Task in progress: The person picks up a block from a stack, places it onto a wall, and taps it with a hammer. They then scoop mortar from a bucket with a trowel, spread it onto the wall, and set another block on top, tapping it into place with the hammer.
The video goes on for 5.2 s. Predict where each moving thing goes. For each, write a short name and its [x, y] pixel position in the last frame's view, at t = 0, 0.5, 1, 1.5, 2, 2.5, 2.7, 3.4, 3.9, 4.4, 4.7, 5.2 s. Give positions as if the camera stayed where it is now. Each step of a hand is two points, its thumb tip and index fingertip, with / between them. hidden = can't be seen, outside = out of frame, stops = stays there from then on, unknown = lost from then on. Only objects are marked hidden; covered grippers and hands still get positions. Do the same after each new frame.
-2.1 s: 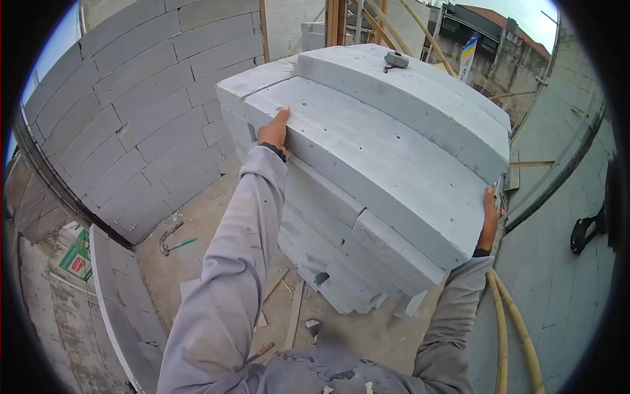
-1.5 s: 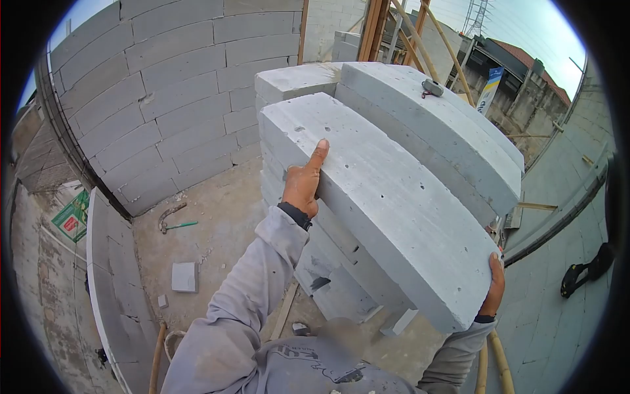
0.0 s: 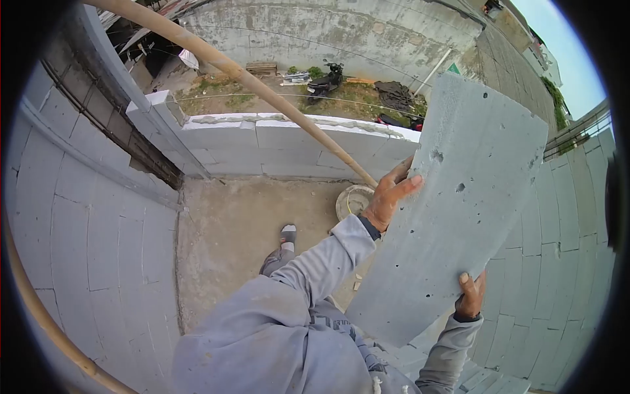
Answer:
light gray concrete block: [458, 202] [374, 61] [285, 63] [247, 96] [237, 102] [236, 104] [235, 104] [243, 106] [243, 110] [238, 111] [235, 113] [231, 111]
left hand: [417, 180]/[424, 164] [306, 79]/[316, 84] [239, 142]/[239, 143] [251, 117]/[249, 124] [237, 118]/[235, 127] [237, 120]/[233, 127] [238, 120]/[233, 127] [244, 122]/[249, 127] [241, 119]/[251, 123] [238, 119]/[250, 125] [241, 121]/[252, 129] [184, 90]/[178, 108]
right hand: [465, 277]/[474, 252] [384, 52]/[410, 41] [278, 50]/[280, 32] [239, 87]/[236, 67] [233, 95]/[230, 77] [231, 98]/[229, 79] [231, 99]/[230, 79] [257, 84]/[258, 82] [287, 84]/[293, 90] stops

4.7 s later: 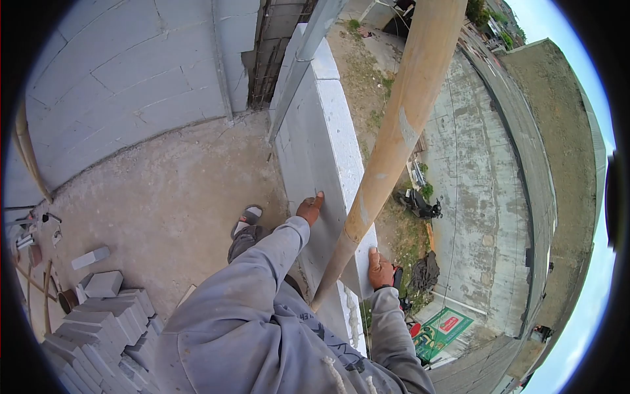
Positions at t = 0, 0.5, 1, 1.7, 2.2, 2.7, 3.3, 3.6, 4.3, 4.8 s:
light gray concrete block: [337, 172] [334, 173] [325, 175] [336, 187] [336, 185] [342, 203] stops
left hand: [321, 194]/[318, 206] [337, 110]/[315, 106] [336, 118]/[316, 105] [337, 117]/[327, 110] [339, 119]/[320, 111] [333, 120]/[314, 118] [268, 284]/[266, 277] [276, 311]/[275, 303] [240, 364]/[235, 357] [247, 373]/[241, 367]
right hand: [374, 250]/[373, 254] [375, 251]/[372, 254] [375, 250]/[371, 256] [379, 252]/[374, 260] [378, 254]/[376, 258] [408, 271]/[409, 270] [235, 354]/[231, 356] [201, 371]/[196, 371] [267, 384]/[267, 386] [280, 387]/[279, 387]

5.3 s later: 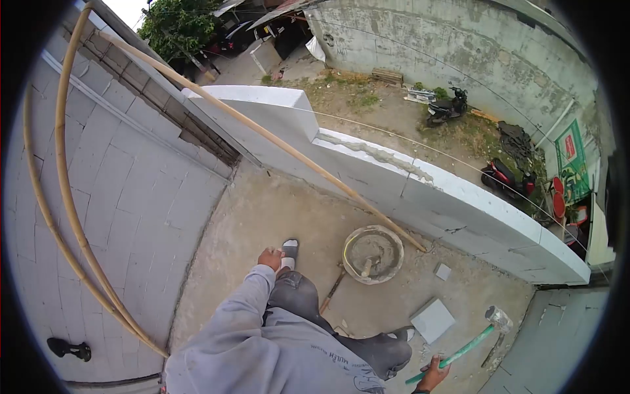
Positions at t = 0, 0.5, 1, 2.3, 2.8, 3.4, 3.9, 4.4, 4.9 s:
green-handled hammer: [471, 345] [304, 144] [260, 61] [212, 77] [217, 78] [220, 76] [257, 54] [322, 228] [290, 327]
left hand: [282, 251]/[276, 250] [186, 111]/[193, 125] [202, 94]/[200, 110] [208, 96]/[204, 108] [207, 95]/[203, 107] [208, 95]/[203, 108] [207, 94]/[205, 110] [254, 171]/[257, 176] [271, 201]/[273, 201]
right hand: [438, 356]/[444, 356] [276, 150]/[287, 156] [248, 57]/[255, 68] [209, 74]/[216, 70] [213, 75]/[219, 71] [216, 71]/[223, 66] [246, 49]/[256, 47] [302, 227]/[301, 240] [279, 323]/[274, 324]

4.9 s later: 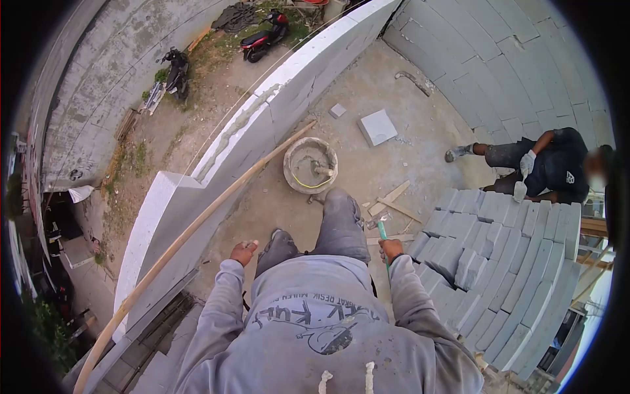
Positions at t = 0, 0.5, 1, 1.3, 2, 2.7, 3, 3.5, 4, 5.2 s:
green-handled hammer: [383, 232] [378, 176] [368, 171] stops
wooden-handled trowel: [318, 167] [318, 167] [318, 167] [318, 163] [314, 163] [342, 131] [309, 86] [297, 54] [329, 37] [247, 145]
left hand: [255, 244]/[253, 244] [316, 198]/[311, 204] [347, 176]/[342, 181] [321, 191]/[318, 196] [282, 231]/[280, 235] [319, 195]/[317, 200] [294, 224]/[294, 228] [290, 364]/[283, 384] [359, 351]/[356, 366] [259, 304]/[258, 307]
right hand: [379, 241]/[381, 246] [377, 178]/[380, 182] [360, 157]/[363, 157] [316, 169]/[318, 171] [317, 172]/[317, 172] [372, 127]/[367, 123] [348, 78]/[340, 69] [329, 43]/[323, 41] [358, 31]/[350, 27] [262, 156]/[265, 157]

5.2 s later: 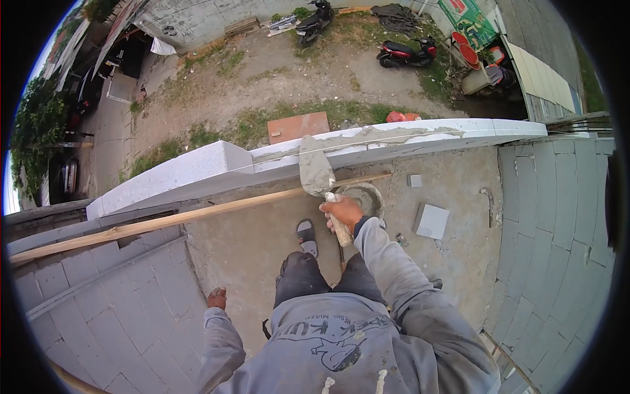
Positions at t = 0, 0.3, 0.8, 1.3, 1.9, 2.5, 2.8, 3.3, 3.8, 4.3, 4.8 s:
wooden-handled trowel: [320, 179] [297, 176] [370, 227] [346, 212] [377, 223] [334, 98] [280, 138] [211, 88] [252, 99] [363, 224] [358, 228]
left hand: [224, 287]/[221, 287] [218, 280]/[217, 280] [225, 270]/[226, 269] [230, 302]/[229, 303] [293, 300]/[288, 298] [267, 294]/[268, 292] [239, 291]/[241, 290] [248, 271]/[251, 270] [243, 265]/[245, 266] [276, 271]/[273, 270] [306, 243]/[302, 246]
right hand: [323, 207]/[325, 207] [287, 216]/[293, 214] [380, 260]/[387, 251] [358, 218]/[358, 218] [413, 239]/[414, 232] [383, 83]/[368, 77] [256, 132]/[255, 125] [163, 171]/[163, 171] [179, 68]/[182, 52] [390, 235]/[389, 231] [430, 305]/[430, 302]

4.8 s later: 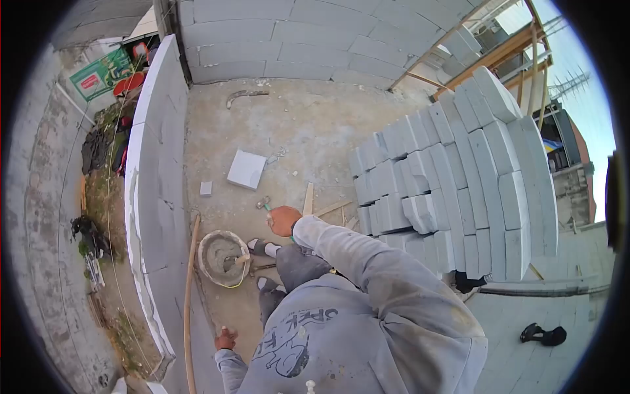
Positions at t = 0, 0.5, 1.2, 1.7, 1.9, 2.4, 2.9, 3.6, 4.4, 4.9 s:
light gray concrete block: [537, 182] [537, 182] [537, 182] [537, 182] [537, 182] [533, 197] [545, 219] [556, 222] [405, 243] outside
left hand: [226, 328]/[230, 331] [269, 188]/[268, 186] [508, 172]/[502, 161] [527, 136]/[519, 125] [536, 112]/[528, 99] [515, 88]/[507, 86] [542, 155]/[520, 144] [544, 178]/[545, 169] [337, 317]/[341, 272] outside/[156, 383]
right hand: [274, 223]/[276, 219] [510, 281]/[509, 283] [558, 180]/[562, 176] [558, 185]/[561, 180] [567, 226]/[569, 228] [558, 255]/[553, 249] [558, 264]/[557, 260] [566, 281]/[572, 279] [482, 273]/[461, 199] outside

